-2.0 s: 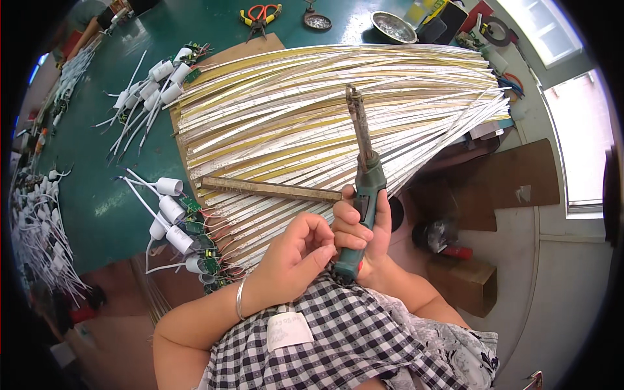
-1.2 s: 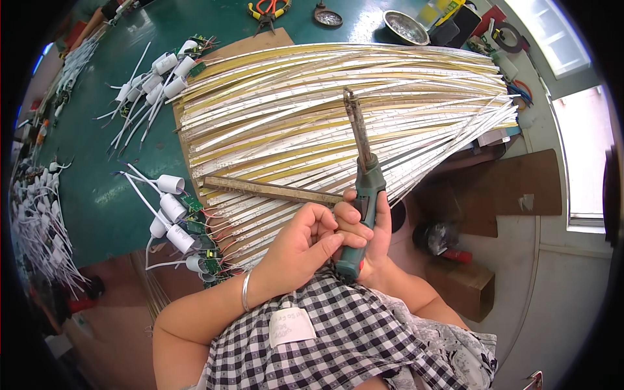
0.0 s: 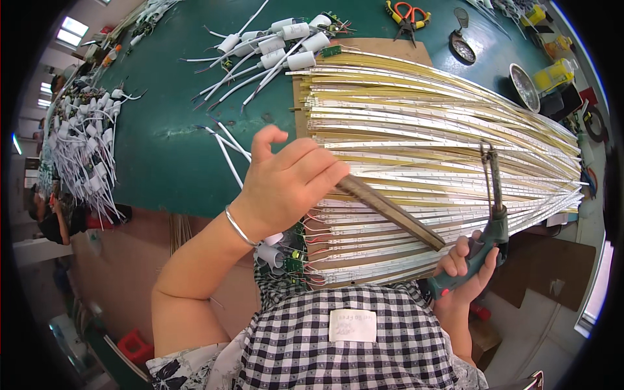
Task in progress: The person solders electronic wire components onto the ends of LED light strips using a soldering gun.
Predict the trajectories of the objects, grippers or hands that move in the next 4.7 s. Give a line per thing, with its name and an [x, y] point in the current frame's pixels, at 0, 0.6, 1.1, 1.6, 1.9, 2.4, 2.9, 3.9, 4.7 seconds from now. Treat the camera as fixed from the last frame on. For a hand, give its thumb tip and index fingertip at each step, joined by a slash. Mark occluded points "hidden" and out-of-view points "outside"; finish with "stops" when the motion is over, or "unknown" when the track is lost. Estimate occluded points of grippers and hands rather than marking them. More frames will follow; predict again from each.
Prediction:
flat metal bar: [388, 209] [418, 135] stops
bunch of white LED drivers with circuit boards: [276, 239] [274, 208] [279, 255] [287, 260] [283, 264] stops
left hand: [326, 178]/[340, 168] [274, 177]/[277, 163] [267, 245]/[267, 234] [299, 218]/[307, 210] [307, 252]/[318, 251] [318, 209]/[319, 200] [313, 232]/[313, 221] [305, 233]/[317, 227] [310, 204]/[308, 200]
right hand: [497, 249]/[479, 233] [499, 228]/[480, 207] [467, 235]/[442, 214] [479, 238]/[457, 213] [482, 230]/[461, 207] [515, 213]/[489, 195] [484, 237]/[458, 215] [454, 220]/[429, 204] [455, 226]/[428, 210]

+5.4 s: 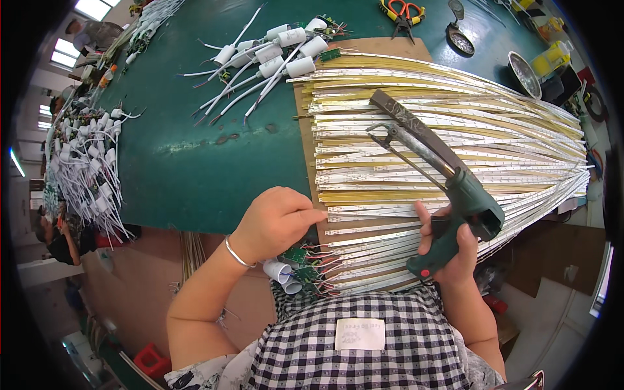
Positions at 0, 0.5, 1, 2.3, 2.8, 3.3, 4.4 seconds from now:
spread of white and yellow LED strips: [434, 136] [434, 136] [434, 136] [434, 136] [446, 134] [448, 121] [448, 121]
left hand: [307, 223]/[323, 216] [336, 217]/[347, 208] [347, 210]/[352, 208] [325, 204]/[343, 180] [376, 187]/[400, 153] [369, 184]/[381, 124] [294, 43]/[285, 29]
right hand: [466, 227]/[438, 209] [498, 224]/[467, 206] [545, 259]/[534, 233] [498, 223]/[472, 201] [527, 218]/[509, 199] [525, 228]/[505, 205] [527, 224]/[512, 206]

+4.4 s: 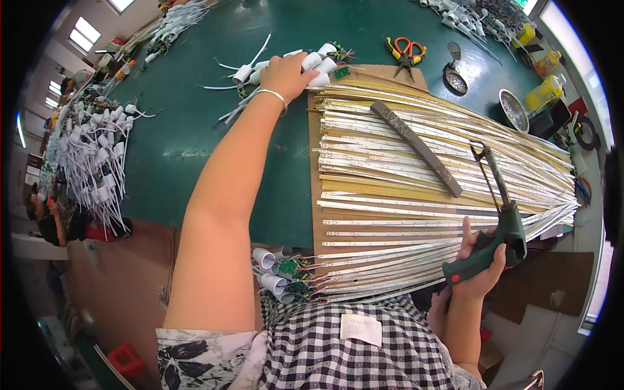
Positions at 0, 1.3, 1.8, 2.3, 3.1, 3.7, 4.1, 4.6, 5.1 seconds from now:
white LED driver with cable: hidden [262, 192] [303, 216] [332, 235] [345, 235] [348, 227] [343, 219] [338, 224] [349, 217]
left hand: [309, 72]/[303, 57] [284, 200]/[282, 187] [312, 253]/[320, 259] [344, 277]/[347, 284] [352, 262]/[365, 247] [356, 279]/[370, 273] [355, 276]/[374, 274] [353, 274]/[365, 276] [352, 279]/[358, 281]
right hand: [506, 243]/[492, 228] [488, 275]/[462, 245] [441, 267]/[427, 233] [359, 269]/[365, 247] [363, 266]/[370, 245] [375, 253]/[377, 236] [368, 243]/[369, 228] [364, 246]/[367, 235] [367, 247]/[371, 235]

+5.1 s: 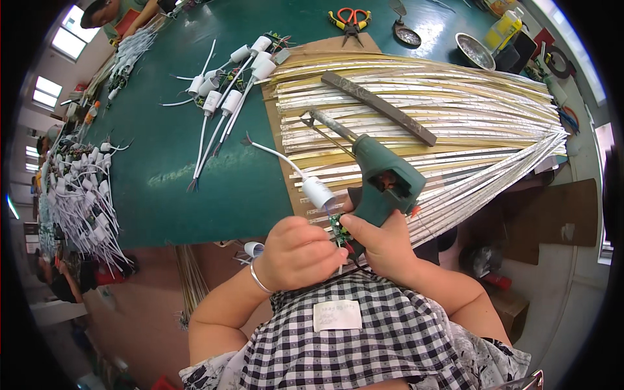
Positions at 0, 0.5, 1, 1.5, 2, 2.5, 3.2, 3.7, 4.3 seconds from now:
flat metal bar: [380, 105] [380, 105] [380, 105] [380, 105] [380, 105] [380, 105] [380, 105] [380, 105] [399, 118]
white LED driver with cable: [318, 193] [305, 204] [270, 225] [277, 226] [269, 226] [239, 219] [239, 217] [245, 166] [306, 88]
left hand: [338, 255]/[342, 255] [305, 228]/[308, 229] [324, 240]/[326, 239] [335, 245]/[334, 241] [322, 242]/[318, 236] [295, 228]/[296, 227] [294, 230]/[297, 227] [306, 147]/[310, 131] [370, 109]/[379, 97]
right hand: [344, 219]/[346, 207] [347, 209]/[342, 203] [358, 241]/[358, 213] [343, 242]/[346, 223] [348, 237]/[350, 228] [413, 266]/[407, 245] [420, 262]/[414, 227] [495, 175]/[493, 149] [502, 201]/[501, 184]

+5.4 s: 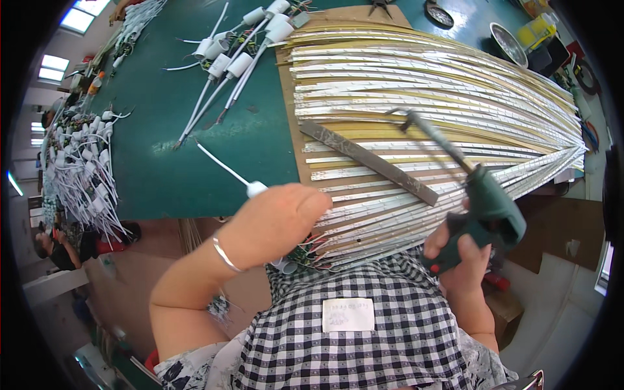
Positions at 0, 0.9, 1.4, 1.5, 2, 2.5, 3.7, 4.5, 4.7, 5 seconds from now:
white LED driver with cable: [258, 191] [243, 196] [243, 195] [244, 195] [245, 193] [245, 189] [243, 183] [245, 187] stops
left hand: [308, 212]/[325, 198] [305, 209]/[307, 209] [306, 211]/[306, 210] [307, 212]/[306, 211] [308, 208]/[307, 208] [305, 207]/[304, 207] [305, 207]/[303, 207] [302, 214]/[309, 208] stops
right hand: [464, 238]/[460, 197] [421, 272]/[415, 249] [408, 280]/[403, 265] [407, 280]/[403, 264] [406, 278]/[400, 260] [404, 280]/[398, 261] [415, 274]/[411, 263] [414, 271]/[409, 258] [411, 274]/[407, 261] [406, 274]/[399, 258]

